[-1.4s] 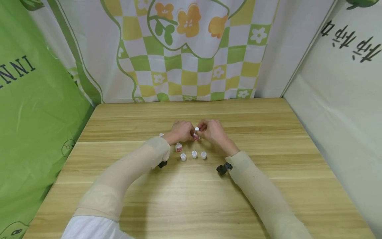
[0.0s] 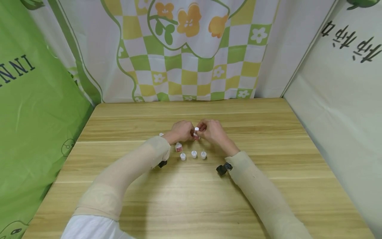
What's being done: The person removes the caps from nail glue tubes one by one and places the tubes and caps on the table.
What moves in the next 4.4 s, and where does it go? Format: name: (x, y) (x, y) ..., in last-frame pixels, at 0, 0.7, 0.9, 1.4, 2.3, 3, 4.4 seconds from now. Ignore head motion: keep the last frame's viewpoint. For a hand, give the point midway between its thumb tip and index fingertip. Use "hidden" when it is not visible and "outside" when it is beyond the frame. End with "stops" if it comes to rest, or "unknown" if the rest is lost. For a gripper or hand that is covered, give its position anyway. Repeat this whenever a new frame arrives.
white nail glue cap with brush: (197, 131) (197, 131) (197, 131) (197, 130) (197, 130) (198, 125) (206, 129)
left hand: (197, 138) (197, 138) (197, 138) (197, 138) (197, 138) (197, 138) (192, 131)
right hand: (200, 130) (200, 130) (200, 130) (199, 131) (200, 130) (200, 125) (210, 130)

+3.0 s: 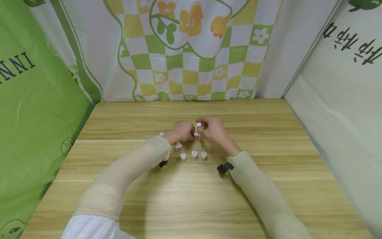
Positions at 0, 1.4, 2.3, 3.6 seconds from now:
white nail glue cap with brush: (199, 125) (207, 129) (209, 136) (213, 145)
left hand: (197, 138) (192, 131) (179, 121) (172, 124)
right hand: (201, 125) (211, 130) (211, 136) (215, 146)

